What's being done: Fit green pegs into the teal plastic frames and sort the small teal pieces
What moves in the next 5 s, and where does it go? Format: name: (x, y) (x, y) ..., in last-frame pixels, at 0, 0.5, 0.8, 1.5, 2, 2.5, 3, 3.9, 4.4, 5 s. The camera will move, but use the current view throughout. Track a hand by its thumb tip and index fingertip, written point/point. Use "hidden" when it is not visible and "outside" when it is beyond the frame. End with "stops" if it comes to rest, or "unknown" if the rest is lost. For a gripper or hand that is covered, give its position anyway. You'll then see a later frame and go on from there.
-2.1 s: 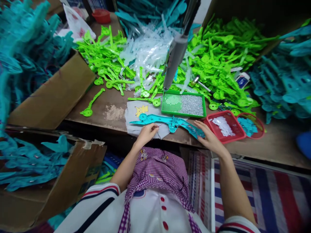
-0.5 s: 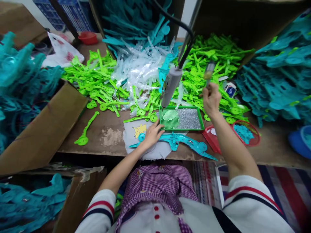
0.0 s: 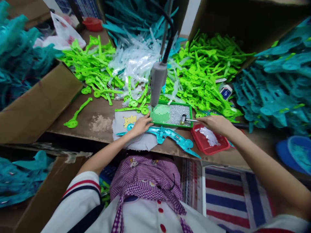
small metal hammer with black handle: (189, 104) (180, 122) (207, 117) (219, 116) (175, 118) (213, 122) (180, 117) (192, 119) (193, 117) (180, 120)

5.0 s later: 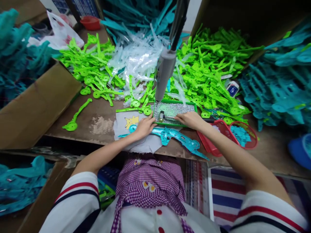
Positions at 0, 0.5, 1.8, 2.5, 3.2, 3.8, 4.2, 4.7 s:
small metal hammer with black handle: (186, 119) (218, 123) (201, 120) (181, 114) (209, 123) (199, 112) (195, 120) (231, 129)
right hand: (176, 117)/(179, 118) (202, 122)/(204, 123) (188, 119)/(192, 120) (170, 112)/(175, 113) (194, 122)/(198, 123) (186, 112)/(191, 112) (183, 120)/(188, 121) (229, 131)/(227, 130)

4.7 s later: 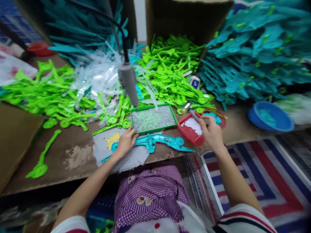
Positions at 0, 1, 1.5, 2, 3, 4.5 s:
small metal hammer with black handle: (200, 121) (233, 138) stops
gray electric screwdriver: (128, 83) (128, 83) (135, 94) (191, 99) (185, 103) (115, 88)
left hand: (138, 134)/(137, 136) (139, 138)/(139, 134) (137, 128)/(136, 122) unknown
right hand: (200, 122)/(200, 121) (154, 122)/(163, 107) (122, 104)/(128, 97) (172, 104)/(174, 99) (170, 108)/(174, 102) (151, 120)/(150, 113)

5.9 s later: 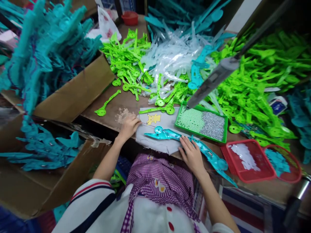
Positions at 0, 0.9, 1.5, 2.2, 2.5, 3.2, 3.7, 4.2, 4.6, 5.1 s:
curved teal plastic frame: (191, 144) (186, 142) (187, 142) (186, 143) (186, 143) (185, 143) (185, 142) (182, 142) (186, 143) (186, 143)
green plastic peg arm with round end: hidden hidden (155, 89) (136, 120) (116, 114) (152, 120) (148, 118) (147, 123) stops
red rectangular tray of white pieces: (248, 160) (248, 160) (248, 160) (248, 160) (248, 160) (248, 160) (248, 160) (248, 160) (248, 160) (260, 164)
left hand: (142, 122)/(141, 123) (152, 94)/(151, 89) (151, 96)/(151, 90) (135, 134)/(130, 130) (120, 128)/(115, 126) (151, 132)/(150, 126) (149, 128)/(148, 126) (147, 131)/(146, 127) (181, 135)/(179, 121) (181, 138)/(181, 131)
right hand: (180, 148)/(179, 137) (146, 141)/(141, 138) (156, 139)/(150, 135) (148, 130)/(149, 125) (139, 129)/(141, 129) (175, 147)/(174, 149) (175, 147)/(175, 148) (176, 146)/(175, 147) (200, 141)/(198, 129) (241, 168)/(240, 160)

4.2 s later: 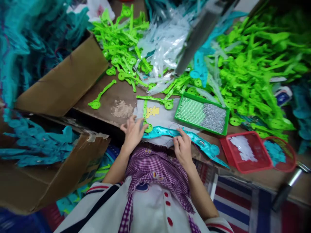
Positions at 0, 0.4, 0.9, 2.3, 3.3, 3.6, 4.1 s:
green tray of screws: (202, 115) (202, 115) (202, 115) (202, 115) (202, 115) (202, 115) (193, 111)
green plastic peg arm with round end: hidden hidden hidden hidden (249, 103) (253, 111) (262, 131)
red rectangular tray of white pieces: (247, 151) (247, 151) (258, 154) (257, 138) stops
left hand: (146, 124)/(144, 119) (182, 127)/(179, 113) (181, 131)/(181, 123) (178, 129)/(179, 124) (163, 140)/(166, 136) (186, 120)/(188, 115) (173, 104)/(175, 98)
right hand: (176, 139)/(174, 140) (201, 133)/(199, 121) (239, 158)/(238, 151) (251, 157)/(248, 146) (264, 97)/(256, 98) unknown

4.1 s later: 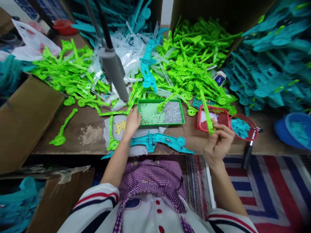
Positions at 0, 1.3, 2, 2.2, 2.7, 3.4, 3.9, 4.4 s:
green tray of screws: (161, 113) (159, 111) (160, 113) (160, 115) (155, 109) stops
curved teal plastic frame: (151, 140) (147, 141) (143, 141) (146, 142) (146, 141) (146, 142) (144, 145) (144, 146)
green plastic peg arm with round end: (207, 114) (188, 130) stops
left hand: (139, 113)/(140, 107) (136, 112)/(138, 104) (150, 138)/(150, 134) (166, 150)/(166, 137) (168, 154)/(168, 134) (169, 158)/(174, 141) (150, 128)/(150, 129) (147, 125)/(151, 123)
right hand: (211, 135)/(209, 133) (161, 134)/(163, 130) (167, 126)/(163, 124) (168, 128)/(164, 126) (163, 119)/(159, 119) (162, 117)/(158, 116) (164, 125)/(164, 126) (182, 116)/(180, 113)

